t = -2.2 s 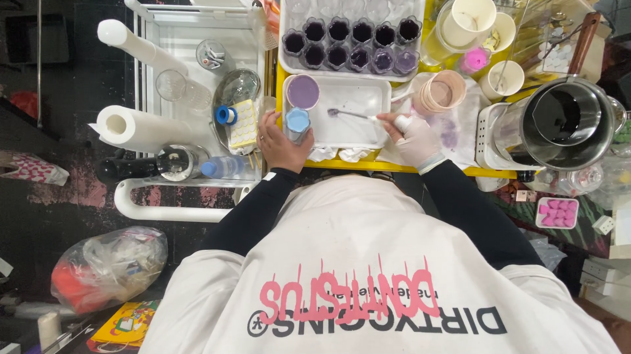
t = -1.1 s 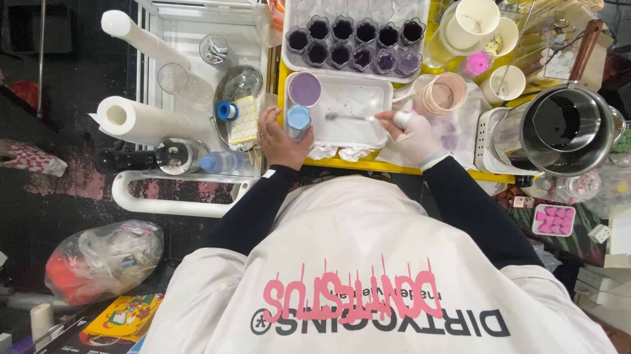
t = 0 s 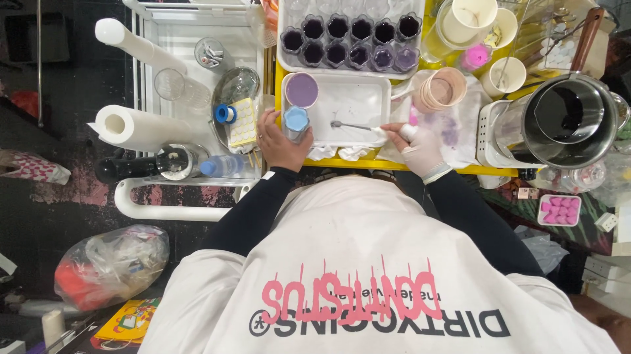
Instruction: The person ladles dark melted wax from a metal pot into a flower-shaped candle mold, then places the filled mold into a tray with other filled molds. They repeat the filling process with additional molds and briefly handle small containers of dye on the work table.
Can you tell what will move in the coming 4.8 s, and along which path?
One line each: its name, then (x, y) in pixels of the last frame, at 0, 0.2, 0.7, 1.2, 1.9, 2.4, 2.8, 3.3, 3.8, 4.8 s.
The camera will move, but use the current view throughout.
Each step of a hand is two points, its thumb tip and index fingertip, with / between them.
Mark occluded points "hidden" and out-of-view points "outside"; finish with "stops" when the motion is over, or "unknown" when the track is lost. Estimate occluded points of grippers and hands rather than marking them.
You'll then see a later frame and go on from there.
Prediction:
metal spoon with white wrapped handle: (369, 128) (377, 109) (379, 111) (376, 127) (380, 125) (383, 129) (378, 133) (379, 133) (375, 130) (399, 126)
right hand: (388, 134)/(384, 129) (397, 122)/(393, 115) (399, 123)/(395, 115) (397, 137)/(392, 130) (400, 133)/(396, 126) (402, 138)/(399, 130) (399, 141)/(395, 134) (401, 143)/(395, 137) (395, 137)/(391, 131) (426, 134)/(414, 131)

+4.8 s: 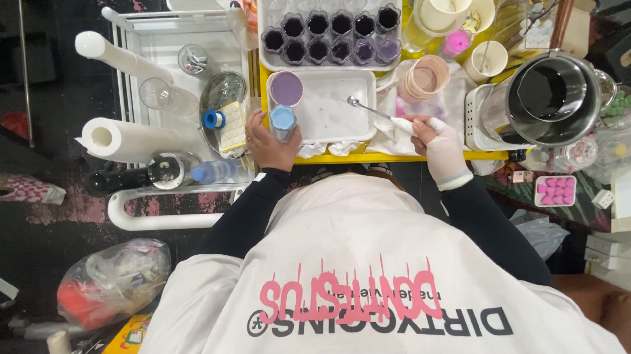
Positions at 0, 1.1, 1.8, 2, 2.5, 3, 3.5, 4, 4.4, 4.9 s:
metal spoon with white wrapped handle: (387, 117) (561, 123) (532, 113) (534, 113) (541, 114) stops
crumpled white tissue: (344, 148) (344, 148) (344, 148) (344, 148) (344, 148) (338, 150) (362, 145) (341, 141) (362, 120) (330, 97)
left hand: (296, 130)/(264, 114) (297, 129)/(266, 112) (295, 129)/(262, 112) (294, 130)/(261, 113) (293, 132)/(260, 118) (292, 131)/(259, 116) (310, 166)/(301, 153) (338, 146)/(338, 138) (321, 163)/(309, 156) (261, 128)/(250, 111)
right hand: (416, 123)/(404, 121) (567, 135)/(580, 130) (513, 139)/(550, 124) (512, 139)/(553, 121) (403, 168)/(414, 167) (348, 153)/(345, 144) (373, 142)/(374, 139) (353, 140)/(348, 130) (352, 128)/(351, 123) (331, 106)/(326, 90)

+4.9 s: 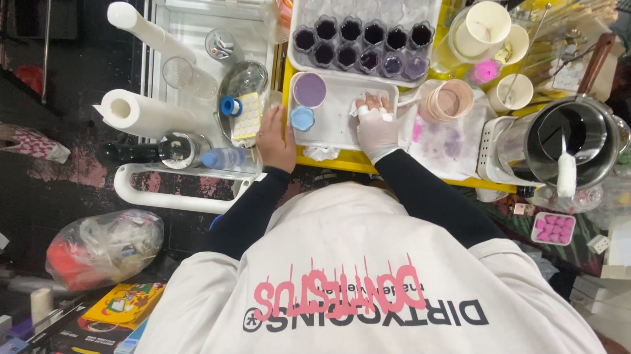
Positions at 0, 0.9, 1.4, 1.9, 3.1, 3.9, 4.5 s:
crumpled white tissue: (361, 106) (346, 138) (355, 110) (337, 137) (366, 102) (368, 110) (364, 109)
right hand: (361, 116)/(359, 100) (352, 145)/(343, 140) (356, 117)/(351, 114) (342, 140)/(333, 141) (367, 110)/(362, 103) (371, 116)/(363, 107) (357, 112)/(358, 110)

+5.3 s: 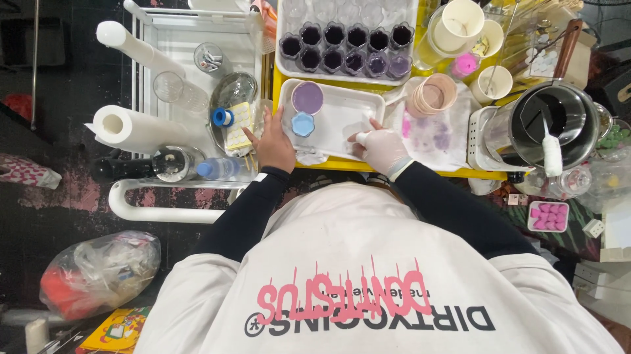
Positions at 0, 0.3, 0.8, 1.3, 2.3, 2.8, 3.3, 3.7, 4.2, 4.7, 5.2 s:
metal spoon with white wrapped handle: (549, 140) (549, 140) (549, 140) (549, 140) (549, 140) (549, 140) (549, 140) (551, 152) (624, 131) (566, 127) (549, 130)
crumpled white tissue: (357, 144) (329, 143) (364, 124) (353, 134) (345, 154) (372, 166) stops
flower mold with light blue wax: (303, 124) (303, 124) (303, 124) (289, 121) (283, 118) (283, 111) stops
left hand: (282, 133)/(281, 106) (281, 133)/(278, 107) (285, 132)/(274, 112) (304, 132)/(265, 104) (295, 137)/(257, 111) (345, 152)/(320, 128) (457, 152)/(467, 134) (469, 151)/(481, 134) (457, 146)/(463, 127) (452, 151)/(457, 130) (389, 80)/(380, 60)
right hand: (359, 149)/(354, 145) (336, 146)/(327, 144) (365, 129)/(361, 119) (358, 136)/(354, 129) (348, 161)/(346, 157) (503, 203)/(513, 201) (534, 194)/(556, 160) (538, 193)/(537, 176) (630, 134)/outside (576, 141)/(582, 127) (562, 141)/(559, 128)

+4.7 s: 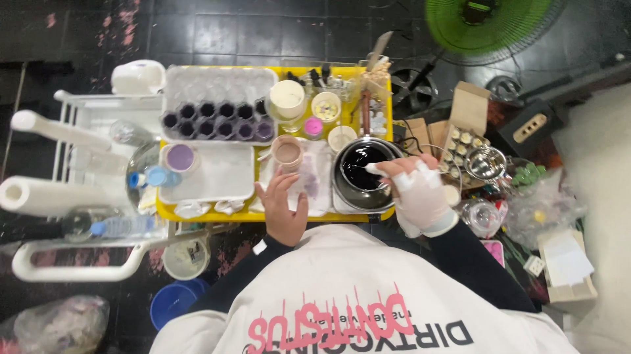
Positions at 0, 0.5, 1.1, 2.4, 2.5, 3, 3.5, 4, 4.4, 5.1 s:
metal spoon with white wrapped handle: (370, 168) (358, 172) (363, 166) (374, 163) (367, 161) (376, 152) (406, 153) (395, 159) (402, 156) (397, 160)
clear flower-shaped candle mold: hidden hidden hidden (213, 140) (228, 149) (275, 181) (274, 187) (276, 187) (278, 186) (287, 182)
left hand: (302, 195)/(296, 177) (254, 139)/(243, 125) (256, 99)/(238, 89) (233, 146)/(219, 128) (246, 155)/(234, 138) (288, 196)/(280, 166) (288, 201)/(275, 169) (288, 202)/(275, 175) (290, 200)/(277, 173) (299, 196)/(287, 169)
right hand: (384, 179)/(377, 167) (375, 180)/(362, 170) (379, 180)/(370, 166) (383, 165)/(376, 158) (375, 166)/(368, 157) (370, 157)/(377, 146) (427, 158)/(428, 153) (414, 157)/(415, 152) (427, 158)/(428, 155) (412, 163)/(415, 159)

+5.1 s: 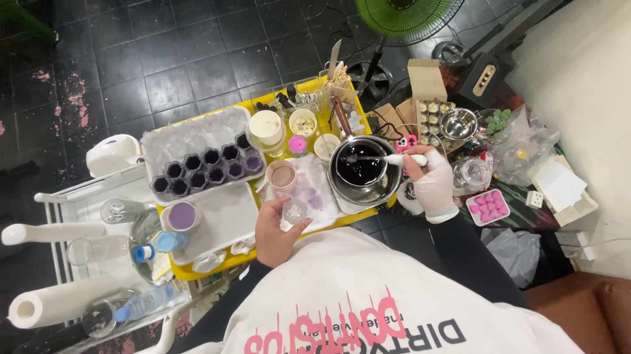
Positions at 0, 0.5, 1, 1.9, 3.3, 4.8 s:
metal spoon with white wrapped handle: (388, 158) (382, 164) (389, 164) (399, 152) (406, 148) (394, 143)
clear flower-shaped candle mold: (294, 211) (295, 206) (297, 204) (305, 198) (360, 154) (319, 163)
left hand: (309, 221)/(290, 199) (309, 218)/(289, 195) (311, 216)/(291, 192) (316, 212)/(296, 179) (364, 171)/(362, 142) (327, 176)/(314, 152)
right hand: (403, 157)/(405, 153) (398, 159)/(398, 157) (405, 156)/(406, 155) (423, 146)/(423, 144) (435, 137)/(436, 136) (423, 131)/(422, 129)

